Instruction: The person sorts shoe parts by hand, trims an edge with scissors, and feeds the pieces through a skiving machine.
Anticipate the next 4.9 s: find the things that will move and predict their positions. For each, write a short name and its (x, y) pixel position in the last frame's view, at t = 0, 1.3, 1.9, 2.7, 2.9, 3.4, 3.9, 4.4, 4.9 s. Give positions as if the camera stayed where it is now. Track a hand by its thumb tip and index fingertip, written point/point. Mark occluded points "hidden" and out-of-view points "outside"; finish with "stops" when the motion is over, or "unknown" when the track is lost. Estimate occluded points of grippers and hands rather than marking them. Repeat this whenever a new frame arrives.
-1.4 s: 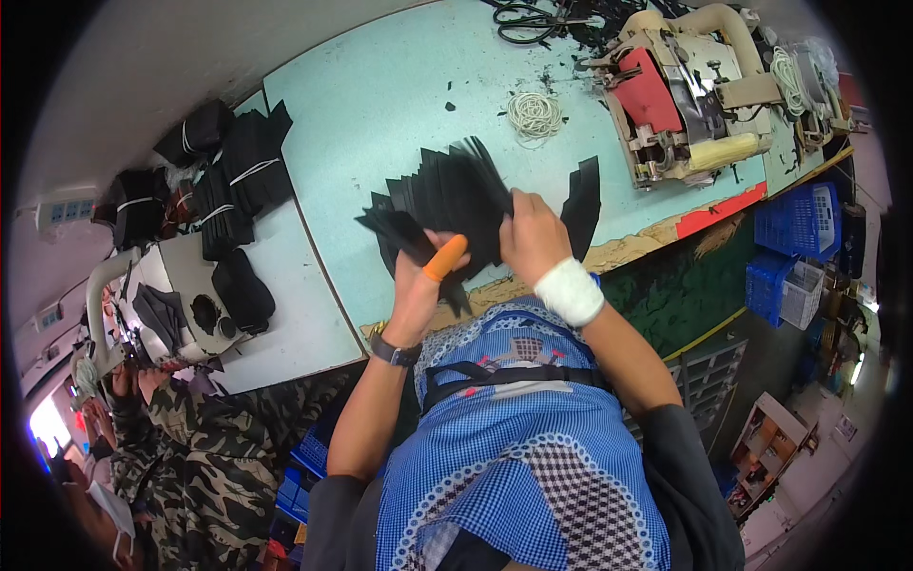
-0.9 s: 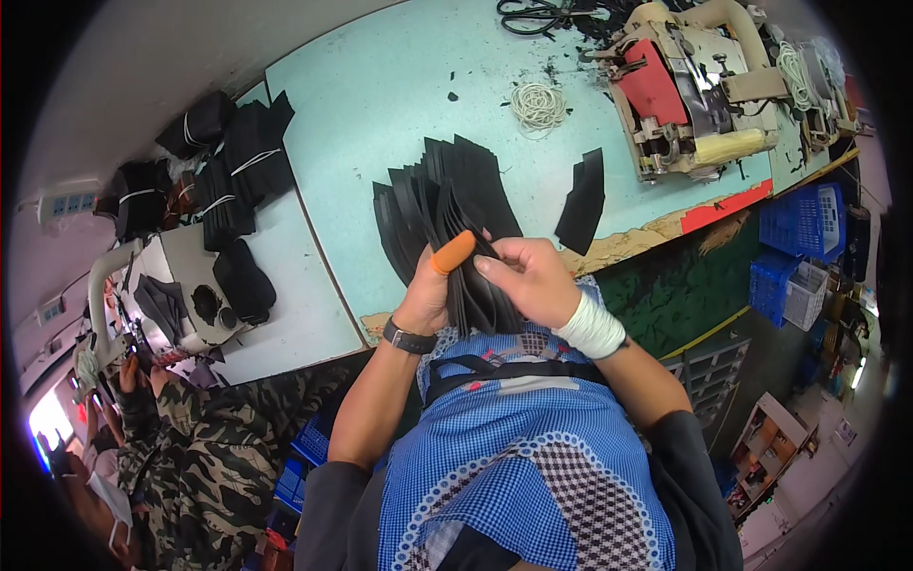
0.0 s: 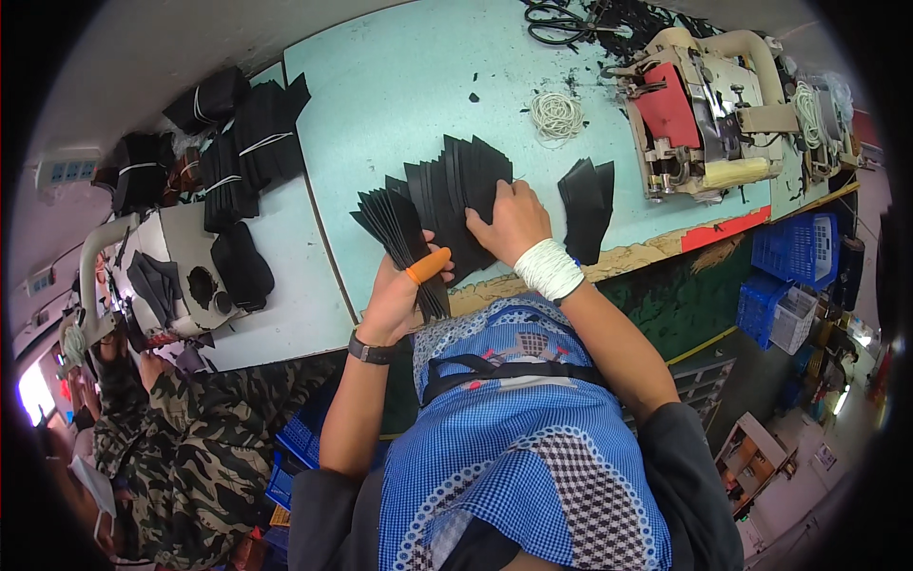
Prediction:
stack of black leather pieces: (405, 246) (411, 240) (418, 247) (493, 305) (468, 285) (393, 310) (395, 259) (389, 286) (357, 274)
fanned pile of black leather pieces: (459, 193) (460, 191) (452, 187) (454, 208) (454, 208) (430, 212) (422, 230) (422, 230) (414, 214)
left hand: (434, 250)/(433, 235) (441, 249)/(438, 233) (451, 253)/(442, 238) (457, 288)/(480, 272) (482, 280)/(482, 265) (402, 303)/(414, 288) (417, 261)/(423, 243) (396, 287)/(411, 272) (371, 270)/(376, 259)
right hand: (465, 220)/(507, 183) (465, 214)/(500, 182) (465, 217)/(486, 189) (504, 296)/(510, 302) (498, 291)/(500, 282) (436, 227)/(479, 194) (417, 302)/(423, 275) (435, 290)/(444, 282) (410, 259)/(444, 199)

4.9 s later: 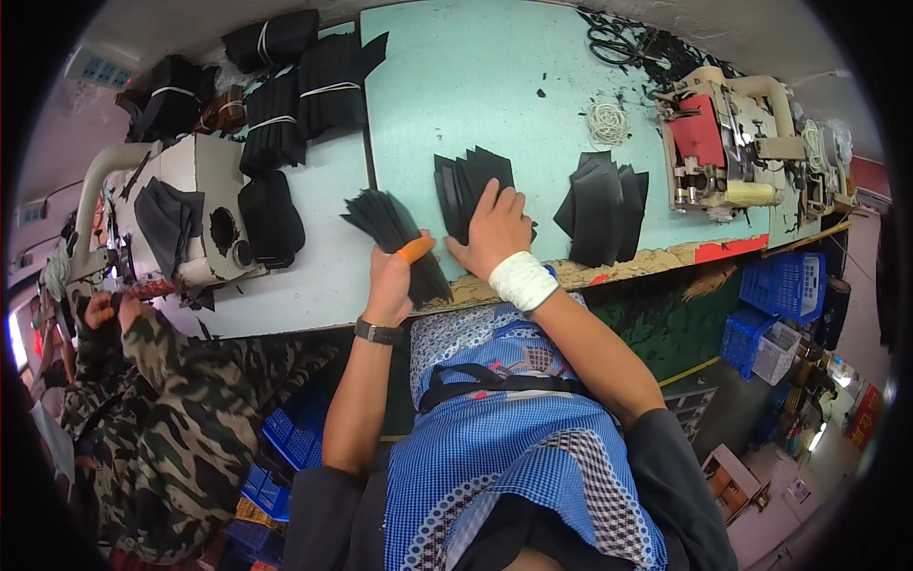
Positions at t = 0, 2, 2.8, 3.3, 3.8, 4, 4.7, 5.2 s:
stack of black leather pieces: (399, 243) (411, 266) (391, 273) (388, 268) (541, 286) (613, 283) (752, 255) (718, 230)
fanned pile of black leather pieces: (474, 188) (459, 188) (459, 188) (533, 196) (546, 188) stops
black leather shoe piece: hidden (503, 233) (591, 194) stops
left hand: (417, 239)/(421, 230) (425, 268)/(427, 240) (389, 265)/(406, 249) (384, 259)/(399, 243) (514, 228)/(535, 166) (605, 225)/(621, 207) (745, 270)/(744, 236) (717, 220)/(706, 222)
right hand: (455, 236)/(499, 181) (529, 240)/(539, 235) (500, 214)/(526, 178) (534, 203)/(551, 197) (559, 302)/(511, 292) (629, 285)/(573, 280) (771, 243)/(747, 217) (752, 221)/(741, 205)

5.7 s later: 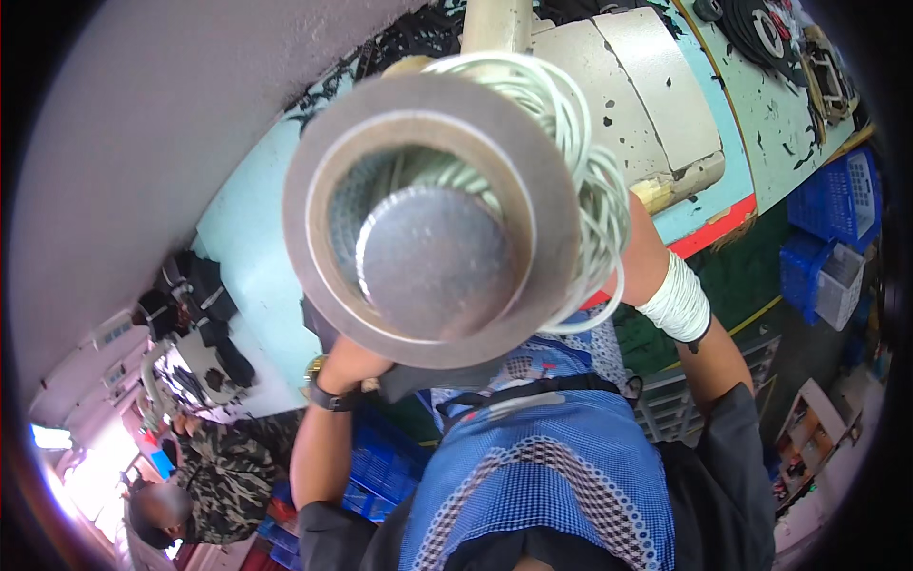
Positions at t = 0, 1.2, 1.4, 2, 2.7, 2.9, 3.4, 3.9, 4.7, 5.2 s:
stack of black leather pieces: (442, 374) (497, 373) (472, 360) hidden hidden hidden hidden (488, 323) (486, 330) (485, 335)
black leather shoe piece: hidden hidden hidden (587, 231) (587, 238) (611, 276) (610, 247) (661, 125) stops
left hand: (414, 315)/(431, 287) (451, 353)/(438, 356) (431, 326)/(433, 314) (415, 298)/(426, 274) (416, 302)/(421, 297) (393, 309)/(405, 307) (438, 299)/(433, 309) (458, 325)/(458, 312) (432, 277)/(430, 280) (389, 176)/(383, 167)
right hand: (550, 236)/(545, 185) (604, 262)/(589, 254) (605, 256)/(594, 244) (587, 248)/(589, 195) (614, 256)/(617, 235) (648, 283)/(643, 262) (662, 264)/(666, 241) (536, 235)/(538, 215) (596, 256)/(599, 229) (603, 273)/(610, 270)

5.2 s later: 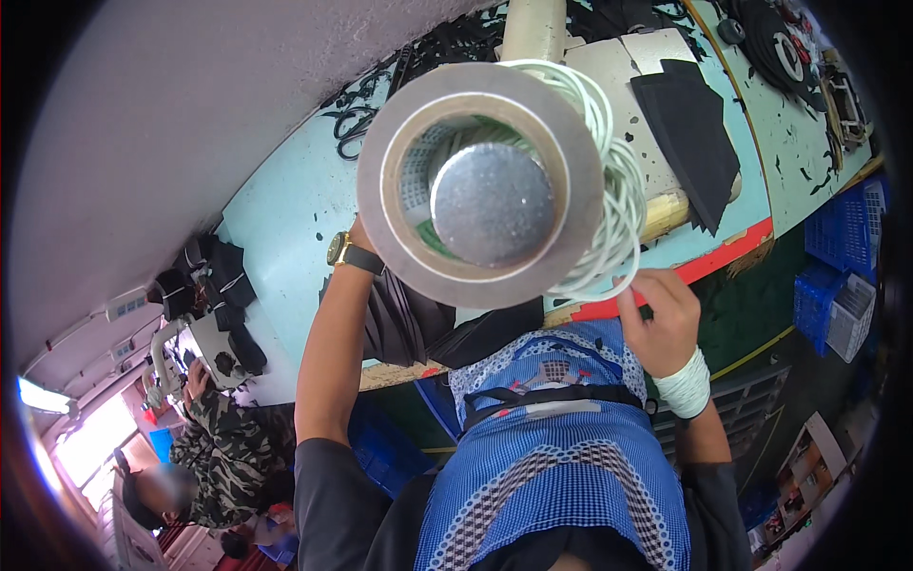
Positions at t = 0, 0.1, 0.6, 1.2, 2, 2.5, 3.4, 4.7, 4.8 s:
stack of black leather pieces: (488, 334) (488, 334) (488, 334) (488, 334) (488, 334) (508, 346) (542, 367) (507, 366) (484, 343)
left hand: (423, 175)/(417, 166) (423, 173)/(417, 162) (401, 188)/(396, 169) (420, 201)/(414, 197) (461, 317)/(474, 310) (471, 260)/(469, 278) (504, 392)/(515, 351) (492, 356)/(491, 336) (468, 328)/(468, 312)
right hand: (625, 283)/(632, 279) (624, 288)/(629, 287) (593, 275)/(614, 273) (565, 258)/(576, 268) (579, 273)/(592, 277) (584, 247)/(593, 209) (585, 332)/(575, 300) (586, 333)/(579, 317) (597, 315)/(596, 294)

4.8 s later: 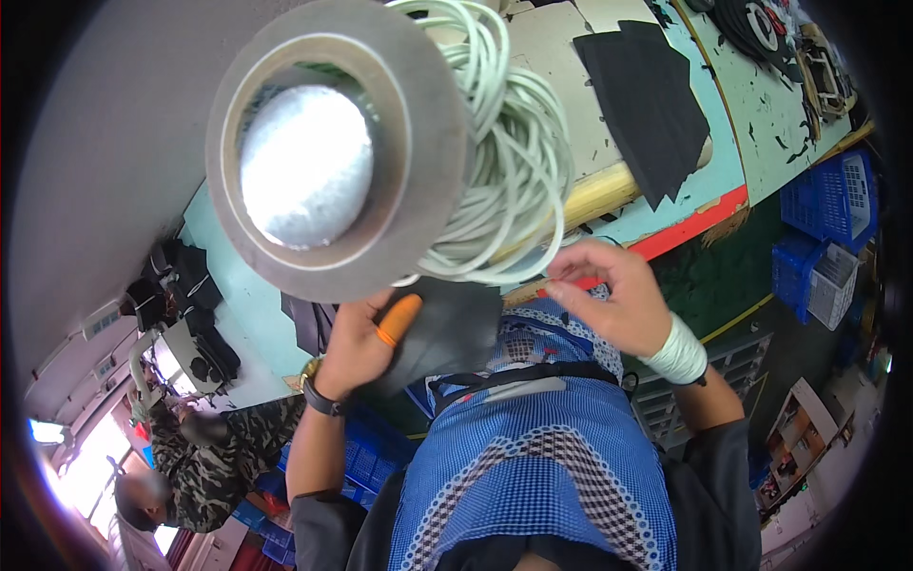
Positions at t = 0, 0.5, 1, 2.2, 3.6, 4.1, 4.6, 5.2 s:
stack of black leather pieces: (439, 331) (460, 354) (447, 369) (499, 372) (454, 345) (450, 334) (424, 358) (426, 353)
left hand: (419, 317)/(419, 301) (409, 270)/(402, 255) (375, 296)/(382, 273) (456, 371)/(462, 352) (430, 266)/(424, 263) (426, 265)/(427, 253) (379, 291)/(380, 268) (391, 291)/(391, 275)
right hand: (552, 295)/(550, 271) (535, 222)/(526, 167) (581, 213)/(579, 177) (588, 235)/(592, 208) (562, 245)/(556, 229) (551, 246)/(546, 231) (588, 199)/(584, 173) (588, 194)/(590, 161)

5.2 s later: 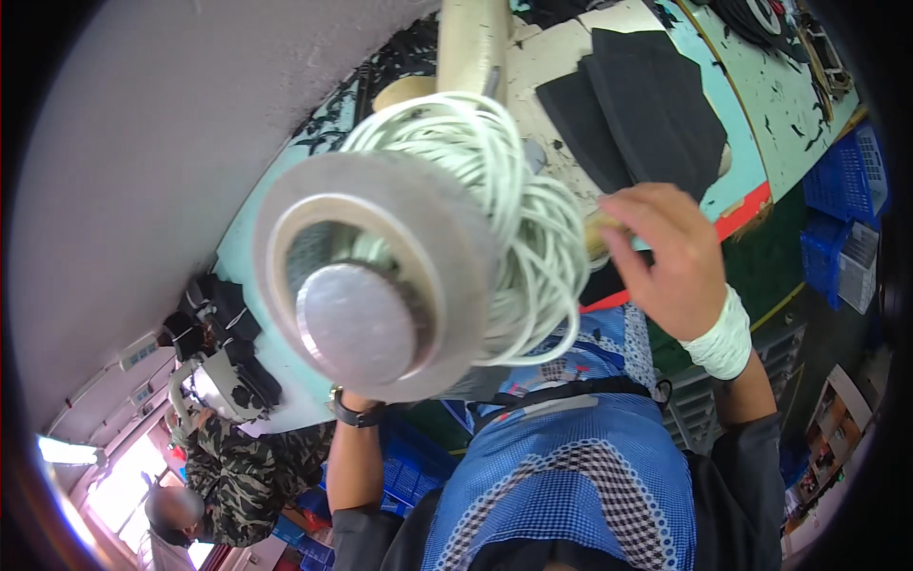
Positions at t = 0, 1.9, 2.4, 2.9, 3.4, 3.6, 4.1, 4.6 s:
stack of black leather pieces: (464, 383) (470, 365) (448, 371) hidden hidden hidden hidden (450, 375)
left hand: (428, 321)/(427, 305) (434, 321)/(422, 339) (415, 318)/(420, 301) (425, 315)/(420, 315) (450, 299)/(448, 291) (421, 319)/(419, 297) (442, 308)/(443, 302) (426, 324)/(421, 320)
right hand: (613, 222)/(613, 190) (548, 237)/(546, 178) (680, 188)/(682, 177) (683, 220)/(694, 200) (630, 252)/(629, 223) (663, 206)/(665, 179) (656, 250)/(661, 227) (571, 264)/(571, 249)

